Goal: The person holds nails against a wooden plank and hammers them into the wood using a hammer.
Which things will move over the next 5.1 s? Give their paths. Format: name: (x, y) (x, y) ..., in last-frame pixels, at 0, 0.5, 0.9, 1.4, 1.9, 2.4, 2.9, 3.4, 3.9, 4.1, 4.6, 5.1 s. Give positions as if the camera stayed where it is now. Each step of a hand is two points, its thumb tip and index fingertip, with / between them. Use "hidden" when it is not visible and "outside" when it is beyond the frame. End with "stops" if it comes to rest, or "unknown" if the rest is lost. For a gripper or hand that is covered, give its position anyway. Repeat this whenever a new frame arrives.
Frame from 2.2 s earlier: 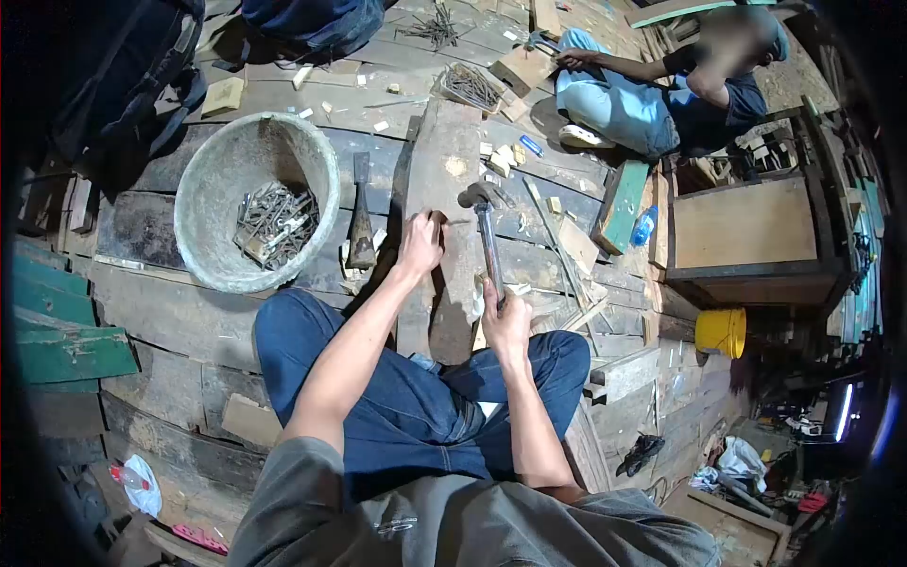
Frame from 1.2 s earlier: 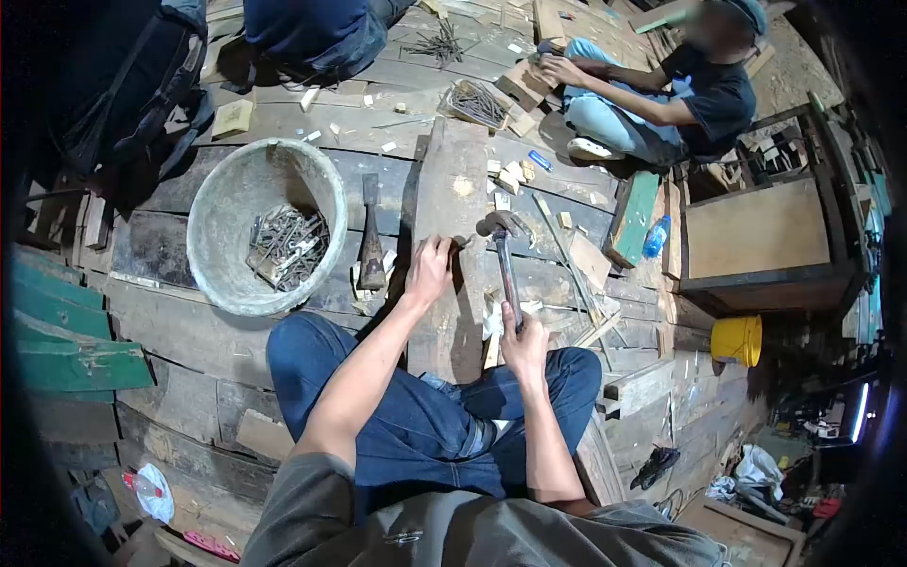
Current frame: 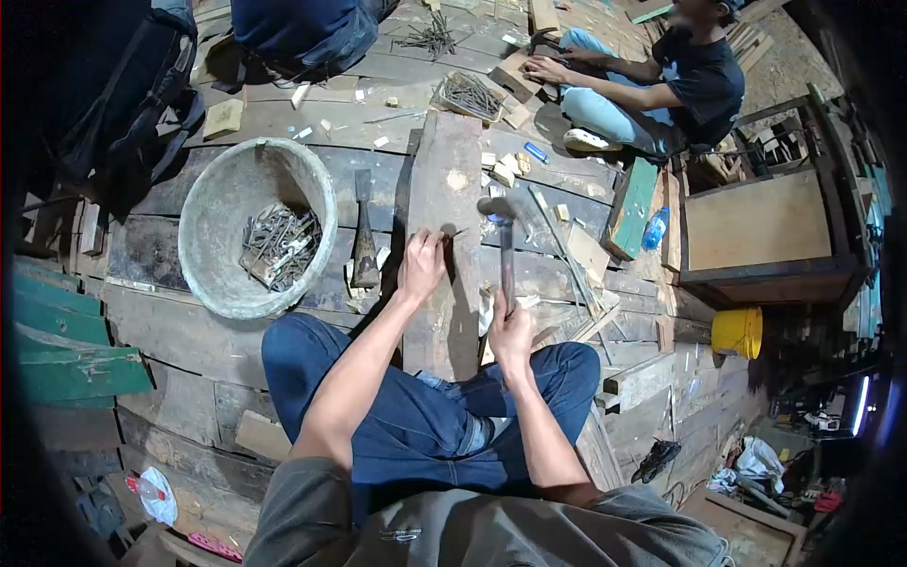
claw hammer: (507, 252) (496, 254) (480, 266) (498, 261) (489, 276) (494, 268) (490, 272) (512, 261) (489, 274) (502, 267) (501, 283) (499, 284)
right hand: (495, 295)/(498, 313) (489, 297)/(496, 317) (484, 309)/(491, 310) (499, 299)/(508, 321) (492, 312)/(502, 329) (496, 305)/(503, 322) (490, 307)/(499, 322) (505, 301)/(506, 319) (492, 316)/(501, 322) (500, 310)/(505, 321) (501, 315)/(508, 338) (499, 320)/(507, 343)

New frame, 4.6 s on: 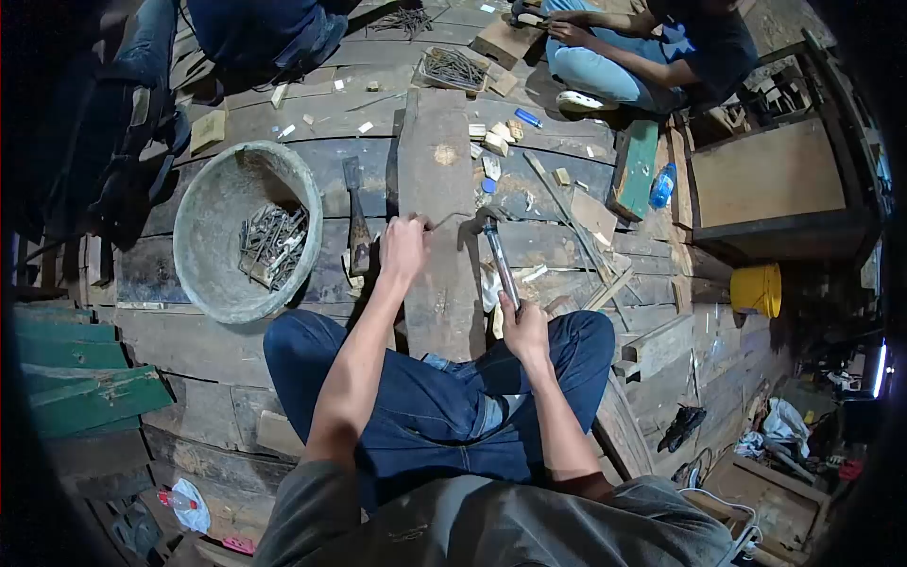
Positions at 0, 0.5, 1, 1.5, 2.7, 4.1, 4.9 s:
bent nail: (449, 217) (453, 217) (444, 225) stops
right hand: (501, 290)/(513, 313) (500, 295)/(513, 318) (498, 294)/(513, 316) (499, 296)/(511, 315) (486, 292)/(499, 308) (492, 292)/(504, 309) (486, 294)/(495, 307)

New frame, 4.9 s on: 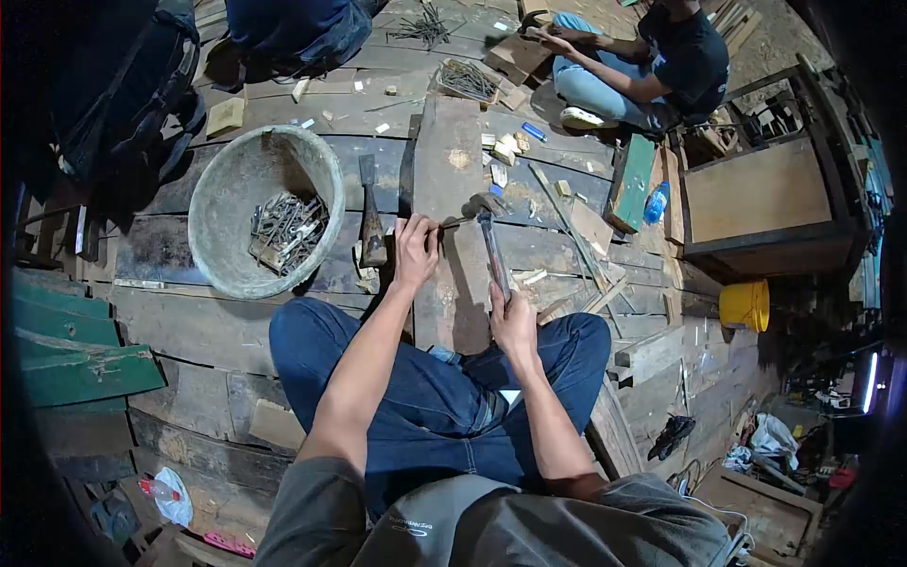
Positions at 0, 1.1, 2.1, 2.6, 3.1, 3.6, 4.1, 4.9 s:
claw hammer: (492, 248) (498, 285) (511, 243) (492, 253) (507, 249) (498, 256) (496, 285) (494, 286)
gray bucket of nails: (266, 211) (266, 211) (266, 211) (266, 211) (266, 211) (266, 211) (266, 211) (253, 229)
left hand: (433, 230)/(432, 229) (440, 236)/(438, 233) (440, 239)/(436, 236) (439, 244)/(437, 233) (437, 242)/(437, 235) (439, 238)/(440, 232) (445, 225)/(446, 219) (358, 244)/(355, 221)
right hand: (495, 286)/(502, 301) (499, 317)/(510, 333) (507, 273)/(501, 300) (489, 284)/(491, 312) (502, 277)/(504, 302) (496, 290)/(494, 319) (495, 310)/(498, 336) (492, 312)/(491, 328)

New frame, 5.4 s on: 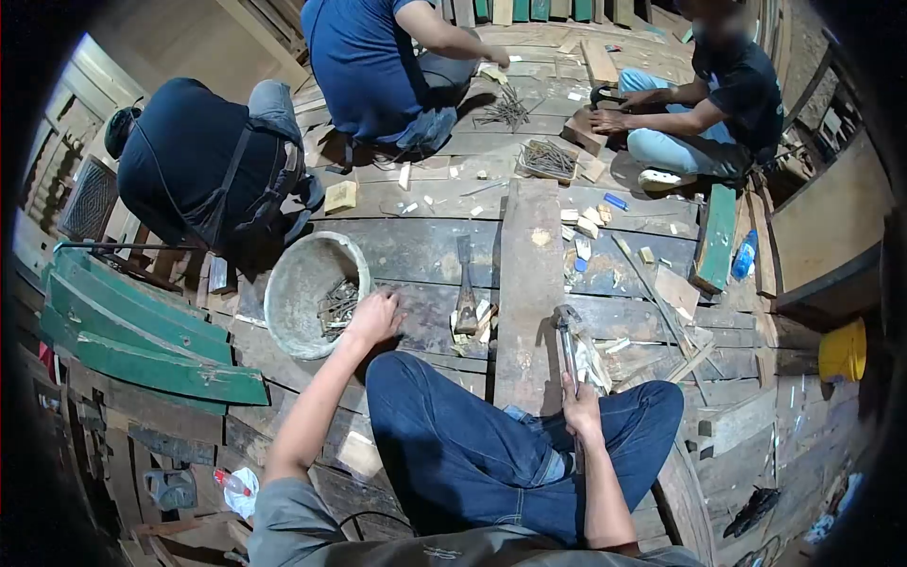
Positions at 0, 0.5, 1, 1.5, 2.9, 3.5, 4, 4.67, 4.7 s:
claw hammer: (568, 352) (567, 355) (566, 354) (566, 354) (566, 368) (786, 419) (790, 491) (775, 472) (770, 471)
left hand: (404, 313)/(396, 302) (412, 208)/(406, 201) (401, 212)/(400, 213) (405, 226)/(403, 221) (445, 323)/(461, 336) (184, 390)/(220, 399) (186, 422)/(224, 445) (234, 402)/(278, 427) (245, 395)/(288, 422)
right hand: (565, 377)/(566, 397) (564, 379)/(566, 396) (560, 382)/(564, 399) (562, 379)/(566, 391) (562, 380)/(560, 399) (743, 458)/(715, 451) (735, 505)/(734, 485) (709, 489)/(703, 468) (706, 487)/(699, 466)

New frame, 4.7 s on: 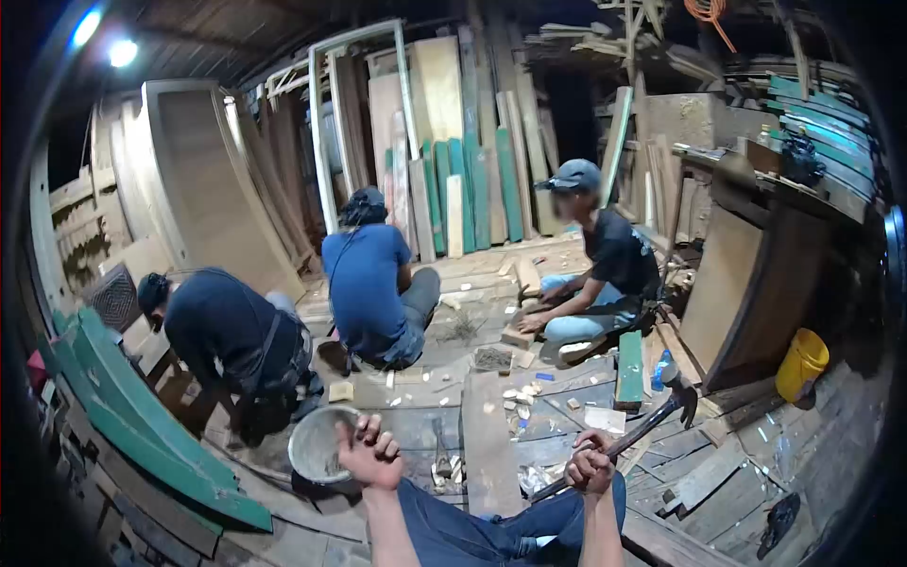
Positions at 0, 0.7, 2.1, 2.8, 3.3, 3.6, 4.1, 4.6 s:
claw hammer: (638, 431) (532, 447) (548, 442) (528, 449) (535, 451) (533, 449) (534, 451) (527, 455)
bent nail: hidden (485, 466) (491, 453) (482, 450) (470, 441) (462, 449) stops
left hand: (338, 419)/(362, 428) (473, 454)/(482, 455) (483, 460)/(482, 456) (470, 458)/(471, 455) (466, 457)/(463, 453) (456, 447)/(456, 445) (453, 448)/(453, 446) (462, 444)/(458, 442)
right hand: (593, 455)/(579, 446) (516, 466)/(515, 471) (532, 455)/(536, 460) (519, 463)/(525, 472) (527, 464)/(528, 470) (524, 463)/(529, 470) (525, 464)/(528, 471) (519, 471)/(519, 475)

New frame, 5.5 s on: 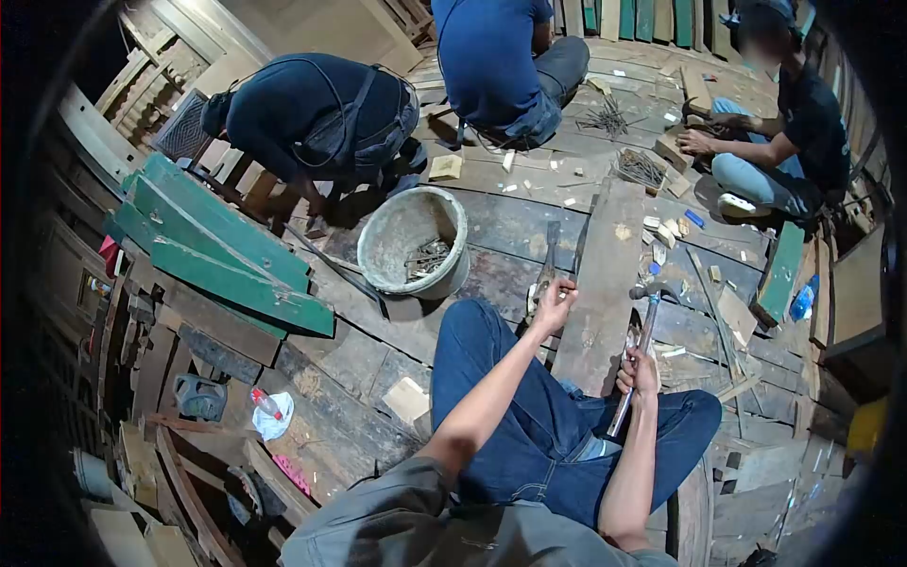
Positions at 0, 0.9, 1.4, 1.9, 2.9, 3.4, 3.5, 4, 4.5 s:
claw hammer: (648, 329) (647, 332) (646, 336) (646, 335) (644, 339) (642, 344) (644, 341) (642, 332) (620, 321)
bent nail: (571, 291) hidden hidden (598, 305) (608, 301) (597, 293) stops
left hand: (577, 293)/(572, 287) (583, 303)/(581, 298) (539, 217)/(538, 216) (584, 307)/(588, 304) (592, 308)/(592, 302) (583, 301)/(580, 291) stops
right hand: (631, 347)/(630, 355) (629, 349)/(629, 359) (628, 351)/(629, 358) (630, 351)/(630, 361) (629, 354)/(629, 364) (628, 357)/(631, 367) (628, 355)/(631, 365) (635, 349)/(628, 370) (619, 337)/(607, 367)

